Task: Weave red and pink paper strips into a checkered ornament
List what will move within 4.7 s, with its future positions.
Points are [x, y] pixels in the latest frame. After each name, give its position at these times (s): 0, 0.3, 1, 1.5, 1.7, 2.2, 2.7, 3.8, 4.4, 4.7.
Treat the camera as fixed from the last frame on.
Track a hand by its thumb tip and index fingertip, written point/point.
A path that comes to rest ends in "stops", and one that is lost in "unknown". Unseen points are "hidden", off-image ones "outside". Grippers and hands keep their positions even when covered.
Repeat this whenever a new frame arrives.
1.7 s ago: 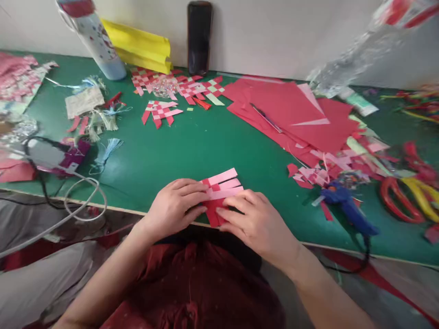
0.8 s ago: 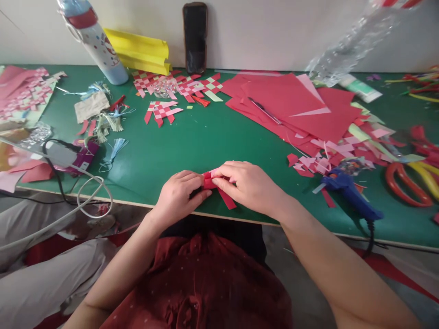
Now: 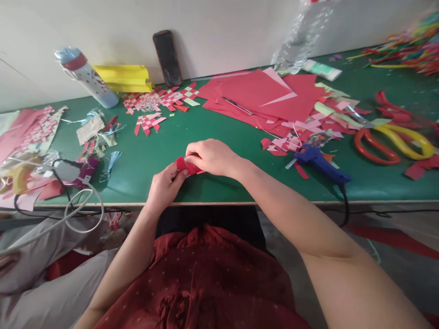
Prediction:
red and pink woven paper piece: [187, 166] [185, 166] [199, 176] stops
left hand: [186, 172]/[187, 169] [184, 171]/[187, 168] [188, 175]/[190, 172] [191, 178]/[196, 175] [190, 178]/[195, 174] [189, 179]/[194, 178] stops
right hand: [188, 157]/[189, 161] [186, 157]/[187, 160] [207, 189]/[205, 189] [216, 173]/[217, 174] [213, 168]/[210, 169] [218, 170]/[218, 164] [206, 166]/[207, 169] [200, 189]/[191, 176] [207, 194]/[201, 188] [205, 174]/[202, 176]

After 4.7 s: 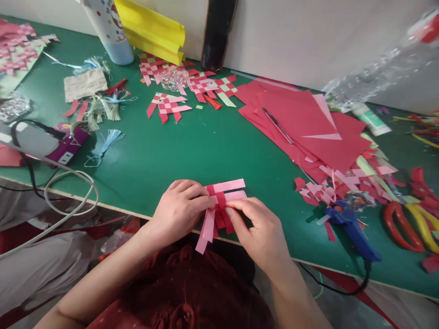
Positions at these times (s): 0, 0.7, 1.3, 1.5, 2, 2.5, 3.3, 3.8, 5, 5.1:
left hand: [209, 203]/[216, 203] [206, 200]/[211, 201] [206, 202]/[208, 206] [205, 202]/[214, 204] [207, 206]/[216, 206] [204, 207]/[211, 203] [211, 212]/[214, 206] [210, 211]/[214, 201] [214, 216]/[214, 203] [214, 216]/[214, 202]
right hand: [232, 207]/[225, 206] [228, 198]/[226, 199] [227, 189]/[223, 194] [223, 186]/[219, 192] [224, 204]/[220, 206] [230, 209]/[234, 181] [226, 204]/[222, 205] [223, 213]/[216, 207] [242, 222]/[241, 214] [242, 220]/[240, 213]

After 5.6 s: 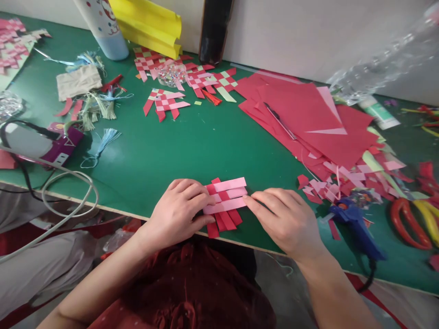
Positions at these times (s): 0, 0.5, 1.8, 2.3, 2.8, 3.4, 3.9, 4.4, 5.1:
red and pink woven paper piece: [221, 203] [221, 204] [228, 204] [225, 211] [224, 207] [227, 201] [222, 195] stops
left hand: [216, 216]/[214, 202] [210, 214]/[225, 215] [210, 249]/[227, 204] [205, 233]/[227, 206] [223, 211]/[225, 204] [220, 205]/[222, 199] [220, 201]/[218, 197] stops
right hand: [257, 203]/[244, 200] [255, 202]/[245, 199] [233, 240]/[229, 220] [224, 240]/[215, 234] [235, 212]/[230, 199] [242, 218]/[240, 213] [240, 198]/[239, 197] [238, 196]/[237, 193] [241, 208]/[237, 206]

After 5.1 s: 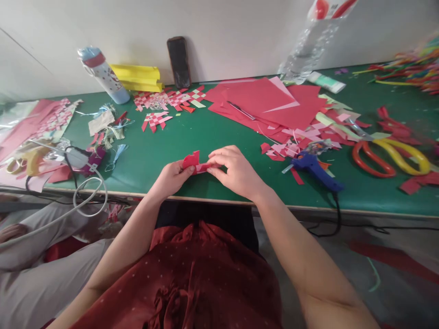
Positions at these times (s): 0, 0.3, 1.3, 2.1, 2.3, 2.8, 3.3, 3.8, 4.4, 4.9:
red and pink woven paper piece: [195, 164] [202, 168] [204, 179] [199, 175] stops
left hand: [195, 168]/[198, 169] [195, 172]/[198, 171] [200, 220]/[213, 185] [188, 193]/[195, 167] [191, 193]/[196, 167] [188, 184]/[196, 168] [188, 187]/[196, 185] [193, 182]/[201, 175] [190, 180]/[194, 186] [193, 180]/[197, 180]
right hand: [209, 169]/[206, 169] [219, 180]/[213, 181] [220, 178]/[218, 175] [212, 188]/[205, 178] [194, 200]/[191, 190] [196, 197]/[191, 194] [222, 181]/[219, 170] [223, 177]/[219, 175] [214, 189]/[205, 181] [204, 193]/[198, 189]

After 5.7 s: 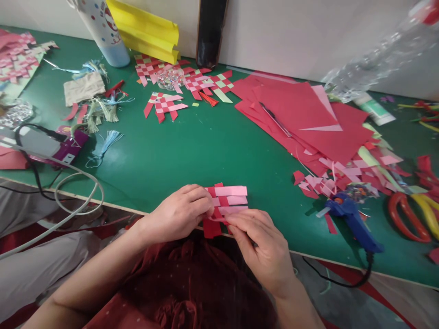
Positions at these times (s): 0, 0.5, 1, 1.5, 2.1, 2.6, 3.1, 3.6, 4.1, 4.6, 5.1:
left hand: [206, 208]/[210, 215] [207, 211]/[214, 208] [206, 214]/[220, 217] [206, 212]/[211, 217] [209, 215]/[222, 206] [224, 234]/[226, 201] [217, 230]/[225, 201] [216, 230]/[224, 201] [212, 221]/[219, 209] [222, 247]/[225, 204] [221, 242]/[224, 209]
right hand: [233, 225]/[225, 221] [232, 208]/[224, 207] [232, 202]/[226, 205] [222, 230]/[217, 228] [254, 220]/[251, 209] [249, 218]/[252, 202] [233, 231]/[237, 220] [234, 235]/[239, 216] [233, 233]/[227, 230] [239, 192]/[234, 183] [223, 187]/[227, 179]

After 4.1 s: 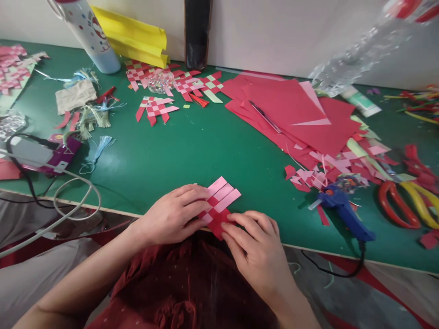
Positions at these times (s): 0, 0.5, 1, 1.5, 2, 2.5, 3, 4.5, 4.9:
red and pink woven paper piece: [218, 205] [219, 207] [218, 207] [219, 207] [219, 207] [219, 206] [217, 206] [217, 193] [213, 189]
left hand: [206, 219]/[212, 207] [217, 243]/[219, 201] [215, 239]/[217, 206] [205, 233]/[218, 213] [202, 232]/[216, 221] [216, 245]/[229, 217] [205, 230]/[213, 214] [210, 198]/[204, 203] [213, 198]/[204, 196]
right hand: [227, 229]/[221, 227] [230, 189]/[225, 180] [216, 185]/[220, 178] [216, 186]/[220, 178] [229, 196]/[229, 184] [229, 202]/[230, 191] [228, 201]/[231, 191] [256, 224]/[248, 217] [233, 210]/[219, 194]

